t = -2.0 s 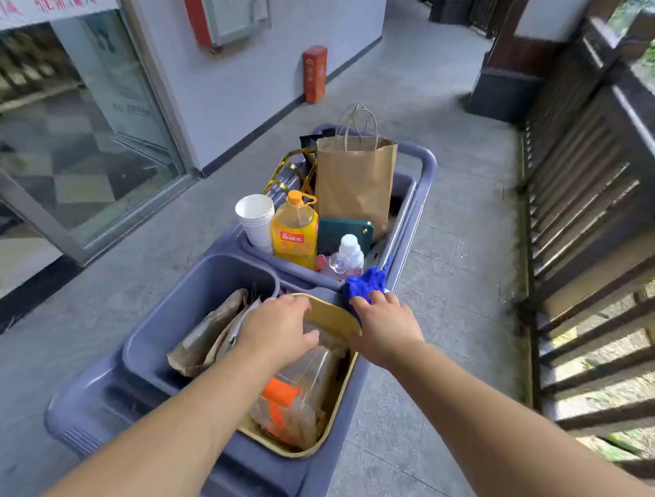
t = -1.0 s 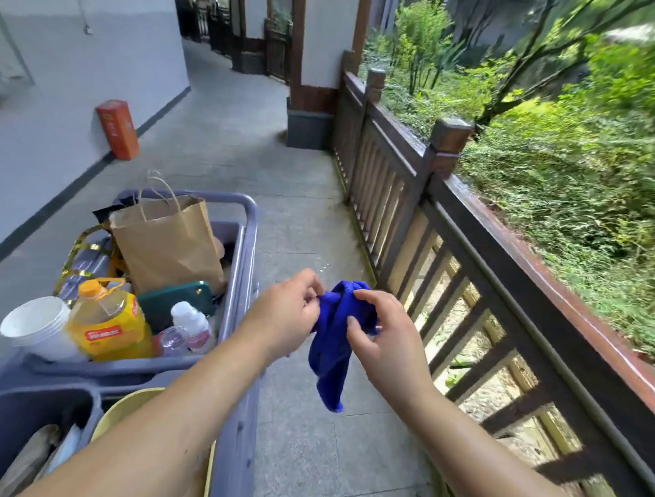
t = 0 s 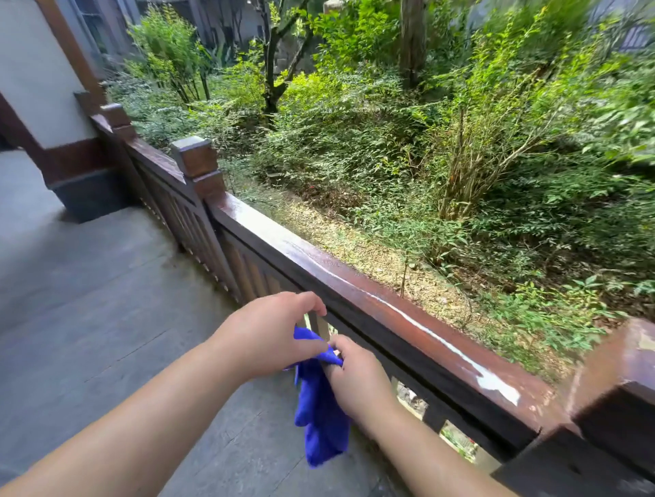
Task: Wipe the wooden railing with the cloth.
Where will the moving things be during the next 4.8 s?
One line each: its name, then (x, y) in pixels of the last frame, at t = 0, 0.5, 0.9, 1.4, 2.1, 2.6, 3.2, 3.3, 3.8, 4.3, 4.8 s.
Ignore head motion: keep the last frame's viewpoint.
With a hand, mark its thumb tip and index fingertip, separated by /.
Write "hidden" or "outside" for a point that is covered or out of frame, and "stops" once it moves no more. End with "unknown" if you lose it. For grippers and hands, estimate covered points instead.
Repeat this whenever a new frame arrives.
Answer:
blue cloth: (320, 400) (352, 353) (430, 383) (496, 379) (491, 356) (479, 352) (374, 291) (370, 293) (373, 294) (320, 266) (313, 259)
left hand: (325, 342)/(323, 315) (332, 345)/(335, 321) (415, 333)/(425, 331) (485, 378)/(500, 357) (477, 378)/(487, 376) (467, 363)/(468, 365) (364, 293)/(366, 299) (362, 292)/(367, 297) (375, 301)/(380, 303) (311, 261)/(317, 264) (307, 254)/(310, 257)
right hand: (330, 361)/(323, 359) (410, 373)/(403, 380) (494, 412)/(487, 400) (491, 391)/(532, 370) (495, 386)/(502, 374) (483, 373)/(488, 365) (377, 303)/(378, 297) (375, 301)/(380, 289) (386, 332)/(416, 306) (330, 294)/(357, 268) (328, 293)/(358, 270)

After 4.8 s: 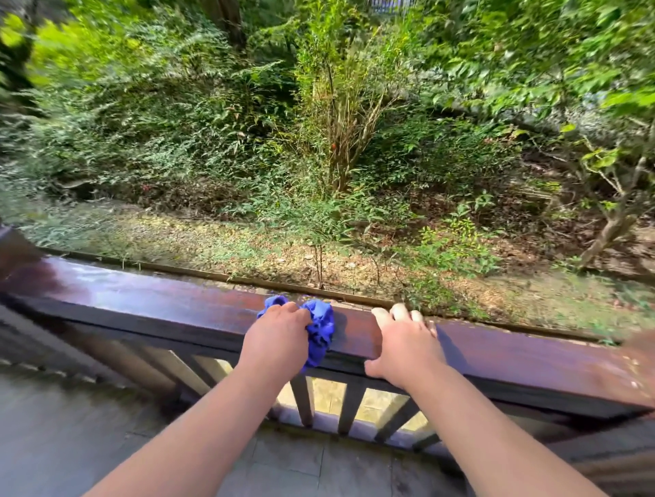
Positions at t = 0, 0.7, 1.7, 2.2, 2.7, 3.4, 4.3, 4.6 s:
blue cloth: (310, 325) (303, 322) (142, 295) (127, 288) (37, 277) outside outside outside
left hand: (300, 324)/(306, 325) (288, 326)/(294, 325) (124, 291)/(136, 293) (120, 291)/(120, 297) (24, 276)/(29, 278) outside outside outside
right hand: (363, 367)/(376, 311) (302, 350)/(324, 297) (185, 332)/(213, 285) (134, 317)/(157, 271) (37, 300)/(65, 257) outside/(8, 299) outside outside

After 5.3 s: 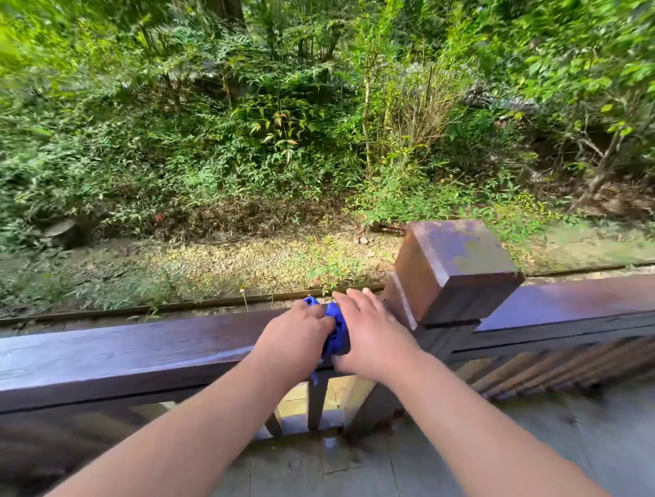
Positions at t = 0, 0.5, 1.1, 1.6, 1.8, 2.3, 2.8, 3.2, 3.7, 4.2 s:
blue cloth: (334, 327) (269, 333) (141, 351) (196, 333) (280, 319) (311, 323) (147, 352) (26, 364) (18, 367) outside
left hand: (319, 340)/(327, 333) (252, 354)/(263, 338) (112, 370)/(139, 357) (171, 341)/(201, 325) (259, 328)/(281, 321) (293, 332)/(305, 330) (123, 364)/(151, 355) outside/(37, 361) outside/(27, 362) outside/(2, 363)
right hand: (328, 357)/(336, 290) (277, 370)/(276, 309) (199, 373)/(205, 312) (231, 361)/(248, 287) (293, 350)/(314, 281) (304, 356)/(317, 292) (129, 394)/(158, 312) (64, 397)/(89, 318) (41, 399)/(67, 328) (24, 398)/(64, 324)

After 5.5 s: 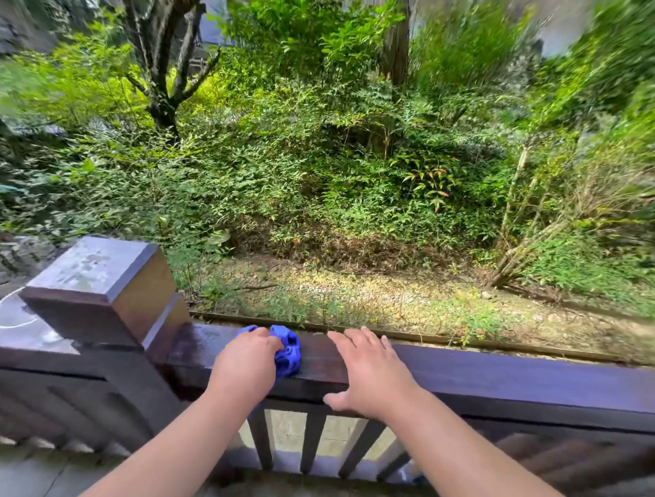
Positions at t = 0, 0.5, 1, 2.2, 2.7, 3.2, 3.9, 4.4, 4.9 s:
blue cloth: (281, 348) (402, 367) (504, 373) (506, 377) (364, 366) (366, 364) (553, 392) (630, 391) outside
left hand: (262, 354)/(281, 347) (384, 377)/(400, 377) (495, 383)/(501, 383) (496, 372)/(492, 370) (351, 362)/(352, 360) (348, 360)/(348, 358) (539, 385)/(534, 370) (622, 387)/(614, 372) outside
right hand: (326, 395)/(332, 326) (447, 409)/(451, 344) (510, 400)/(500, 340) (528, 388)/(521, 372) (389, 382)/(388, 375) (398, 375)/(394, 372) (572, 408)/(575, 352) outside outside

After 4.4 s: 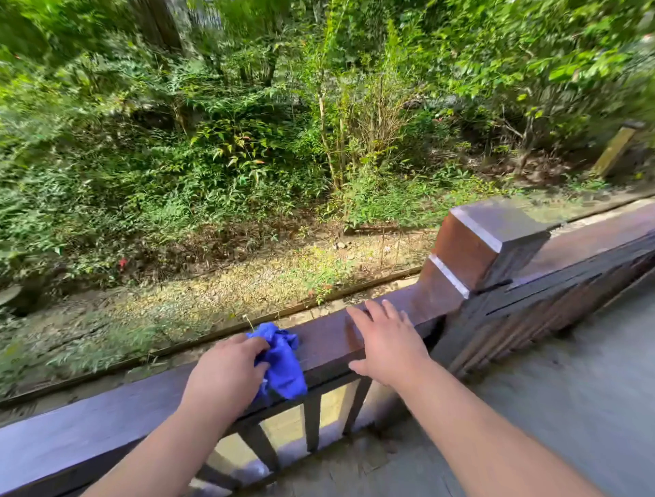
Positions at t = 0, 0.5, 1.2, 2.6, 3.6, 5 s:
blue cloth: (279, 360) (380, 322) (416, 317) (613, 241) outside outside
left hand: (267, 361)/(268, 344) (366, 318)/(368, 311) (404, 312)/(407, 312) (604, 234)/(600, 235) outside outside
right hand: (348, 360)/(351, 301) (398, 341)/(398, 285) (430, 345)/(424, 288) (636, 245)/(628, 210) outside outside

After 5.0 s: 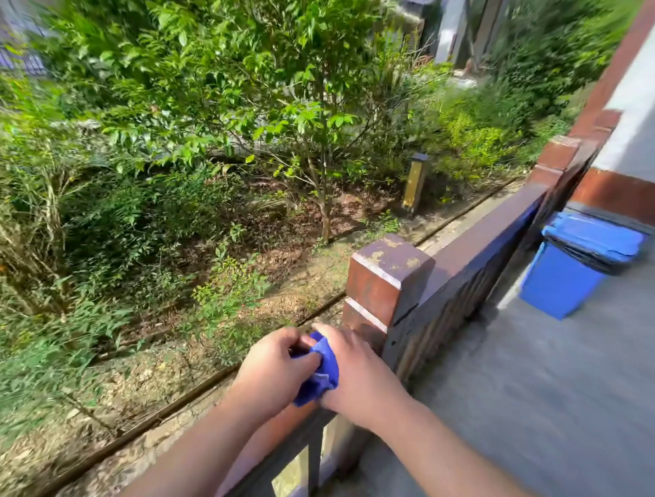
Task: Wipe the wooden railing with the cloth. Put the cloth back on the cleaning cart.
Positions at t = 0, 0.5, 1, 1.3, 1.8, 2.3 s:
blue cloth: (318, 369) (585, 445) outside hidden hidden hidden
left hand: (314, 360)/(311, 356) (561, 460)/(569, 430) outside outside unknown
right hand: (315, 394)/(316, 327) (606, 477)/(606, 425) outside unknown

